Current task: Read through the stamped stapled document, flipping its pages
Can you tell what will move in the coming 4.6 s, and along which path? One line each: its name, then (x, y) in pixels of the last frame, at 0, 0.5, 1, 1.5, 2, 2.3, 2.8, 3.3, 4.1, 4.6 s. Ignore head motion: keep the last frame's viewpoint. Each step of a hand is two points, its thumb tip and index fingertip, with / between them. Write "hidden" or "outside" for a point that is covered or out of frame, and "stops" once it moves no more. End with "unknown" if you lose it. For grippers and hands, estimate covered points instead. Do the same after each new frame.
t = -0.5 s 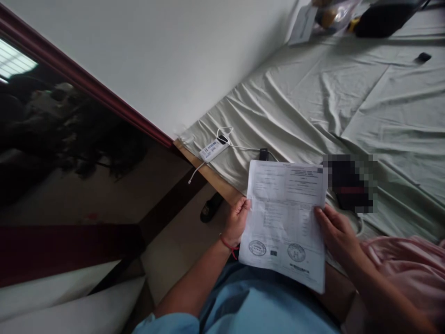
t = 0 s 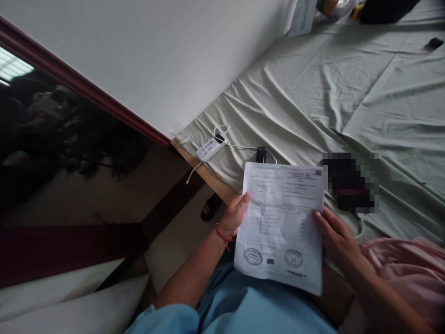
stamped white paper document: (282, 225) (288, 242) (291, 247) (294, 251) (292, 243) (295, 242) (296, 240) (298, 240) (294, 236) (295, 236)
left hand: (250, 193)/(260, 195) (251, 193)/(259, 191) (257, 179)/(262, 186) (260, 185)/(260, 184) (258, 182)/(253, 187) (257, 181)/(255, 183) (257, 178)/(255, 178) (258, 177)/(253, 176) (255, 179)/(255, 183) (257, 174)/(266, 168)
right hand: (312, 212)/(302, 205) (314, 212)/(306, 208) (316, 208)/(307, 208) (316, 208)/(307, 210) (316, 209)/(308, 210) (316, 210)/(310, 214) (320, 208)/(312, 212) (321, 208)/(313, 211) (320, 207)/(316, 217) (320, 207)/(317, 218)

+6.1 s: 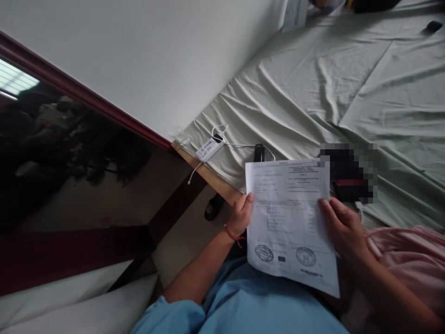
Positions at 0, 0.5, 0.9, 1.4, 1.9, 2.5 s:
stamped white paper document: (290, 221) (281, 209) (282, 211) (280, 206) (284, 202) (281, 204)
right hand: (319, 202)/(312, 205) (310, 206)/(311, 212) (311, 207)/(314, 220) (311, 208)/(310, 212) (317, 205)/(316, 208) (313, 204)/(315, 206)

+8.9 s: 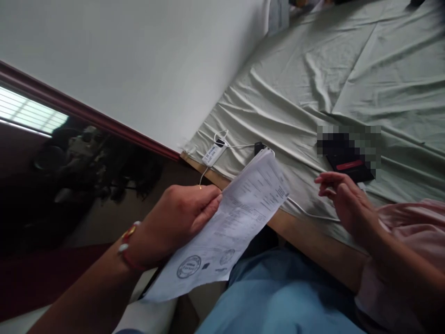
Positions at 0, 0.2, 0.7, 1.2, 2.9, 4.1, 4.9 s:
stamped white paper document: (226, 225) (239, 234) (278, 207) (296, 218) (303, 230) (300, 222) (301, 224)
left hand: (220, 199)/(213, 211) (229, 207)/(224, 222) (248, 187)/(245, 198) (258, 199)/(258, 207) (260, 176)/(259, 182) (248, 172)/(262, 161) (251, 173)/(261, 162)
right hand: (338, 185)/(320, 179) (314, 202)/(312, 171) (319, 189)/(308, 186) (319, 190)/(311, 186) (318, 190)/(314, 195) (318, 184)/(314, 190) (318, 188)/(312, 190)

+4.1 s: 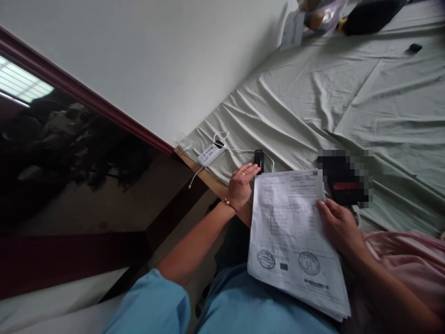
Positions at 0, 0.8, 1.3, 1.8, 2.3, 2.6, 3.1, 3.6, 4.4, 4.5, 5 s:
stamped white paper document: (292, 238) (293, 240) (295, 227) (286, 218) (279, 201) (278, 199) (276, 197) (275, 198) (277, 201) (280, 206) (280, 213)
left hand: (245, 178)/(260, 168) (248, 179)/(259, 169) (257, 203)/(262, 211) (250, 200)/(255, 210) (245, 191)/(247, 202) (243, 189)/(249, 196) (240, 189)/(247, 191) (241, 191)/(247, 197) (244, 193)/(247, 198) (246, 194)/(248, 199) (249, 190)/(251, 190)
right hand: (315, 201)/(310, 206) (315, 205)/(307, 205) (325, 203)/(318, 205) (318, 206)/(319, 218) (314, 209)/(314, 215) (310, 212)/(311, 218) (309, 213)/(309, 225) (308, 212)/(306, 219) (310, 213)/(307, 219) (312, 210)/(306, 212) (311, 210)/(305, 211)

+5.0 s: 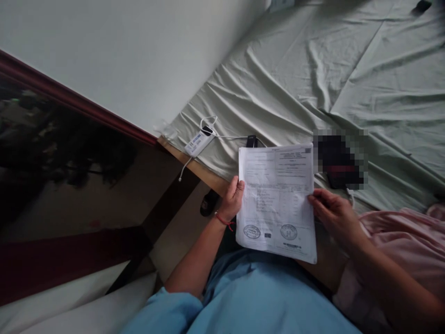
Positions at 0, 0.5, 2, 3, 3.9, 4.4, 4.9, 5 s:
stamped white paper document: (276, 202) (281, 214) (288, 233) (285, 233) (280, 230) (280, 218) stops
left hand: (243, 180)/(246, 180) (247, 177)/(253, 181) (257, 187)/(259, 199) (251, 184)/(256, 194) (248, 181)/(250, 188) (248, 176)/(247, 185) (248, 178)/(251, 185) (248, 178)/(251, 184)
right hand: (308, 197)/(301, 198) (315, 197)/(314, 186) (262, 172)/(257, 171) (259, 169)/(263, 178) (264, 167)/(266, 173) (263, 160)/(265, 165) (260, 158)/(258, 158) (260, 158)/(251, 156)

